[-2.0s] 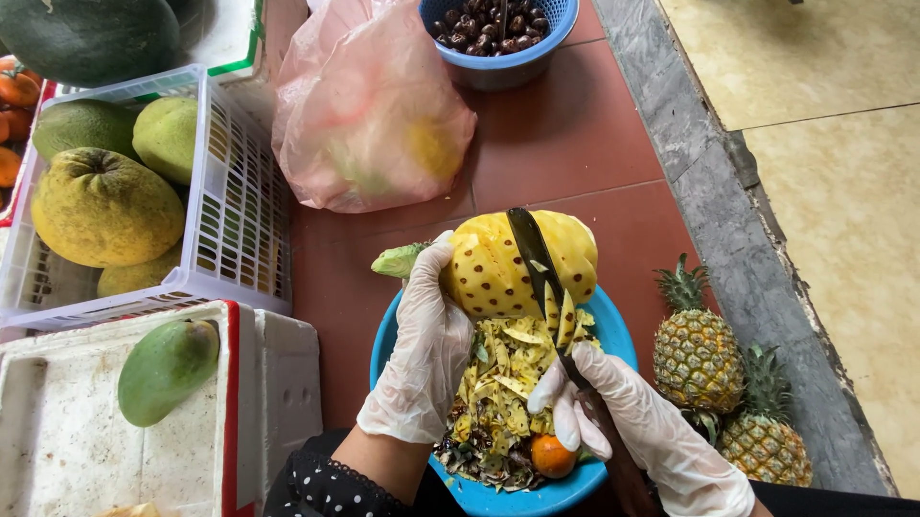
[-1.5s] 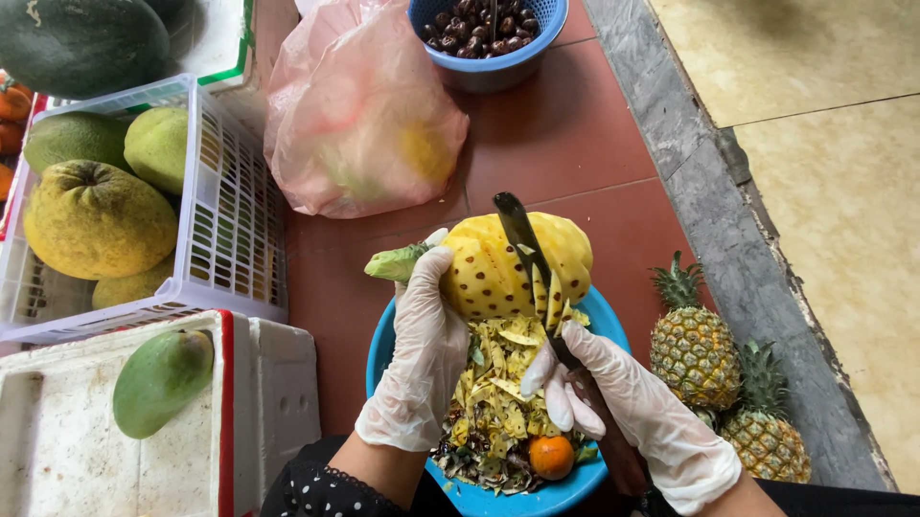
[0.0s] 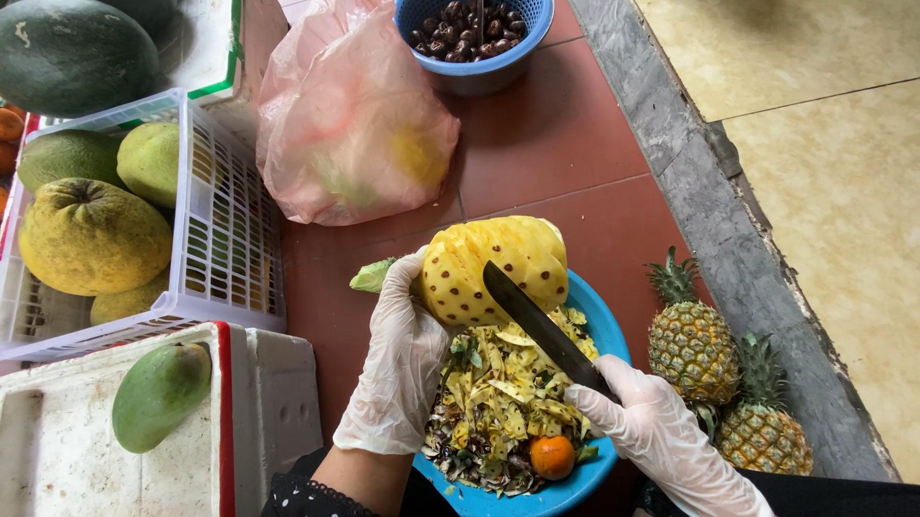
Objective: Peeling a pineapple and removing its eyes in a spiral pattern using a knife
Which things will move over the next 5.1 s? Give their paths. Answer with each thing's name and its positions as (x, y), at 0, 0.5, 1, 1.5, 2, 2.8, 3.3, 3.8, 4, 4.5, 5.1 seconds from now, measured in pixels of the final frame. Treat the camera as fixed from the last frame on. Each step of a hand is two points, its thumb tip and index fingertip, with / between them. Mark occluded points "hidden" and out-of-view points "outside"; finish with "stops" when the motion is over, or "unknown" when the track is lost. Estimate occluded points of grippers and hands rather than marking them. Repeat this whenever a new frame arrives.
peeled pineapple: (492, 270) (495, 276) (489, 262) (495, 278) (500, 283) (503, 275) (513, 282) (463, 262) (464, 280) (472, 288) (478, 294)
dark-bladed knife: (572, 359) (562, 353) (546, 347) (586, 358) (575, 355) (568, 344) (571, 333) (595, 361) (580, 370) (584, 374) (590, 394)
left hand: (425, 255)/(425, 244) (429, 264)/(428, 246) (418, 262)/(406, 237) (434, 257)/(433, 246) (436, 258)/(436, 251) (430, 267)/(428, 250) (449, 269)/(442, 249) (397, 252)/(390, 238) (405, 269)/(398, 262) (408, 280)/(404, 275) (414, 283)/(410, 276)
right hand: (572, 390)/(591, 395) (557, 375)/(576, 384) (537, 371)/(539, 385) (603, 367)/(560, 425) (588, 366)/(549, 425) (579, 362)/(559, 293) (583, 332)/(539, 398) (596, 392)/(583, 411) (579, 399)/(591, 395) (587, 408)/(605, 402) (597, 415)/(577, 448)

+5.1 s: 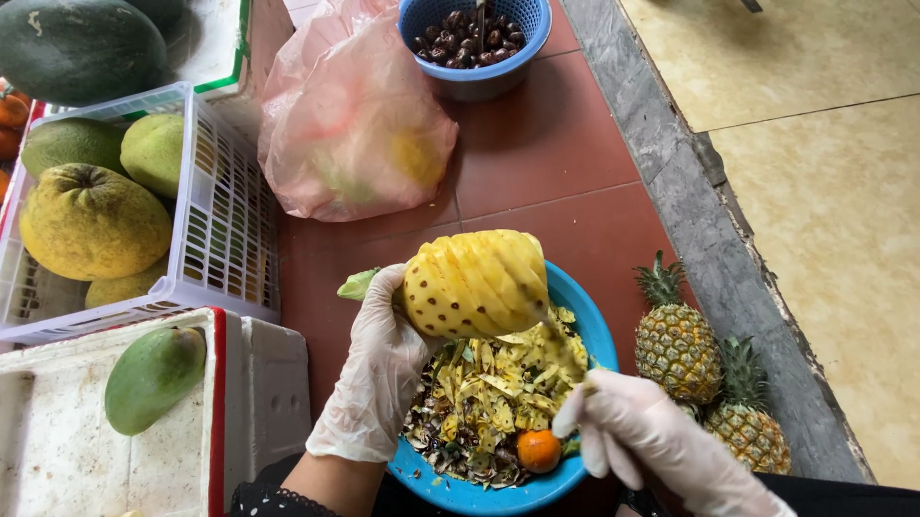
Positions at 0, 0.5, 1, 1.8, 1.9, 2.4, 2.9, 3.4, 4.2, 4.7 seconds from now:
peeled pineapple: (471, 283) (481, 296) (485, 302) (454, 280) (445, 278) (456, 275) (500, 299) (586, 299) (526, 283) (511, 283)
dark-bladed knife: (575, 376) (603, 379) (604, 385) (592, 365) (592, 365) (618, 410) (706, 349) (673, 257) (595, 364) (573, 372)
left hand: (410, 270)/(406, 264) (420, 269)/(423, 264) (426, 272)/(436, 265) (390, 263)/(377, 261) (383, 259)/(377, 255) (411, 267)/(407, 261) (438, 276)/(428, 270) (521, 274)/(466, 236) (434, 277)/(448, 248) (418, 289)/(437, 253)
right hand: (580, 395)/(561, 428) (638, 387)/(585, 443) (636, 388)/(587, 444) (600, 377)/(584, 390) (597, 380)/(605, 339) (648, 443)/(628, 401) (692, 376)/(672, 326) (705, 270)/(641, 304) (607, 404)/(602, 411) (594, 415)/(584, 405)

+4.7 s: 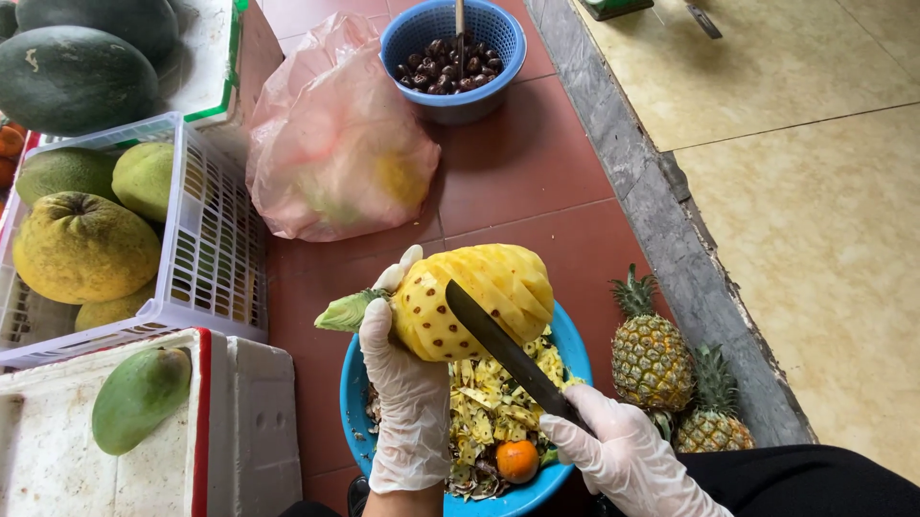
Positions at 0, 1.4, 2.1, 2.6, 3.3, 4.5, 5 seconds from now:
peeled pineapple: (469, 300) (492, 329) (495, 330) (489, 323) (498, 322) (516, 331) (483, 317)
dark-bladed knife: (535, 382) (576, 410) (618, 394) (552, 424) (540, 399) (555, 384) (548, 403)
left hand: (381, 307)/(400, 274) (401, 313)/(426, 285) (409, 314)/(433, 287) (405, 310)/(419, 291) (418, 323)/(432, 284) (431, 317)/(448, 293) (417, 313)/(421, 282)
right hand: (550, 422)/(547, 414) (609, 456)/(560, 496) (645, 447)/(588, 471) (564, 472)/(563, 461) (544, 437)/(539, 452) (578, 409)/(533, 472) (568, 449)/(554, 479)

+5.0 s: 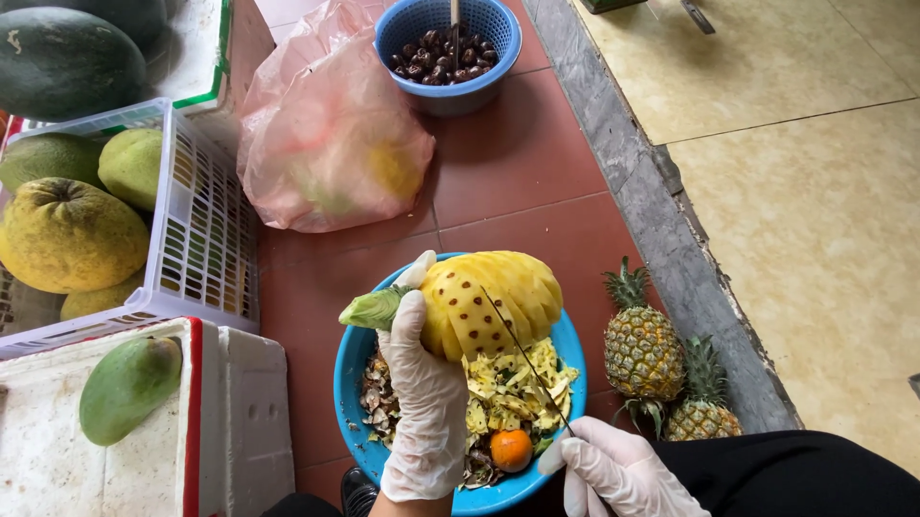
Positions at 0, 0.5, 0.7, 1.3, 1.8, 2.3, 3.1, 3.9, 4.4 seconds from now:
peeled pineapple: (483, 303) (459, 295) (471, 299) (483, 300) (503, 298) (496, 301) (496, 307) (516, 312) (503, 303)
dark-bladed knife: (546, 391) (567, 416) (537, 416) (533, 403) (530, 385) (522, 396) (544, 387) (544, 373) (573, 366)
left hand: (417, 298)/(420, 268) (385, 286)/(388, 267) (389, 291)/(397, 279) (407, 284)/(409, 282) (422, 298)/(430, 275) (417, 279)/(422, 280) (419, 278)/(424, 277) (440, 283)/(442, 272) (441, 286)/(429, 272)
right hand: (566, 435)/(552, 466) (593, 471)/(580, 489) (549, 461)/(550, 451) (541, 440)/(542, 410) (534, 423)/(529, 419) (535, 442)/(526, 439) (564, 415)/(529, 464) (560, 400)/(519, 447) (579, 409)/(553, 440)

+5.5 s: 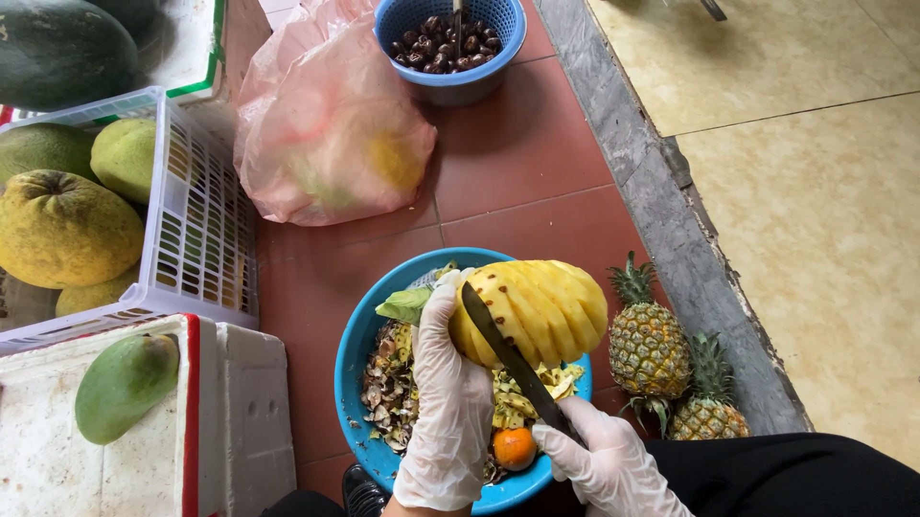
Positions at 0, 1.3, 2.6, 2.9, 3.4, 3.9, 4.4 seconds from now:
peeled pineapple: (525, 312) (521, 313) (520, 311) (517, 312) (539, 323) (532, 325) (547, 334)
dark-bladed knife: (538, 393) (552, 391) (555, 402) (553, 407) (539, 385) (567, 389) (564, 363)
left hand: (447, 286)/(447, 272) (446, 280)/(447, 274) (488, 307)/(466, 273) (490, 309)/(468, 284) (510, 326)/(493, 291) (489, 319)/(479, 285) (517, 326)/(508, 295)
right hand: (541, 430)/(536, 416) (572, 430)/(535, 479) (575, 454)/(560, 465) (564, 458)/(564, 466) (546, 449)/(536, 432) (593, 429)/(548, 487) (587, 389)/(535, 447)

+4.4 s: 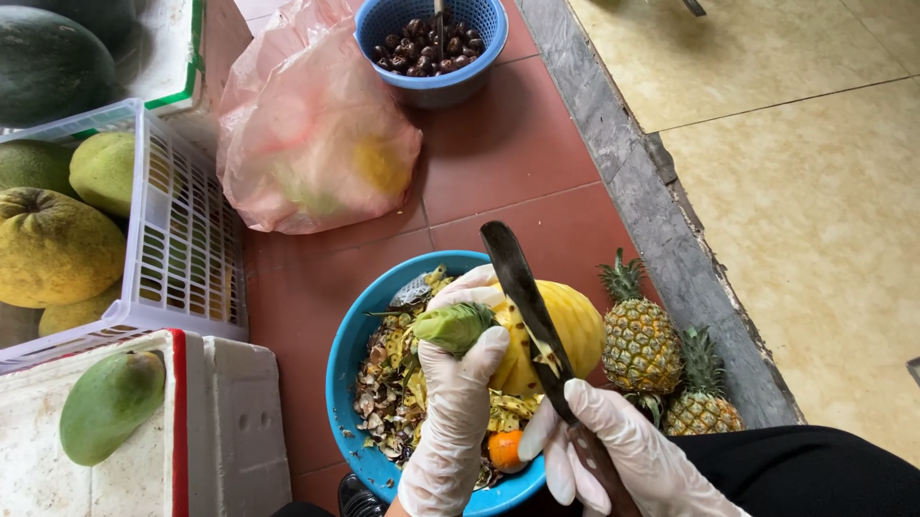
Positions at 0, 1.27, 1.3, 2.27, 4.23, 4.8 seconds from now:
peeled pineapple: (532, 335) (524, 320) (525, 321) (529, 326) (530, 335) (555, 344)
dark-bladed knife: (552, 363) (536, 409) (535, 410) (567, 393) (581, 426) (571, 429)
left hand: (501, 329)/(492, 297) (451, 329)/(453, 289) (451, 330)/(453, 290) (466, 336)/(464, 297) (505, 355)/(489, 307) (537, 379)/(517, 323)
right hand: (574, 388)/(526, 449) (553, 464)/(548, 463) (555, 468)/(547, 464) (574, 436)/(570, 457) (605, 491)/(593, 485) (593, 481)/(593, 504)

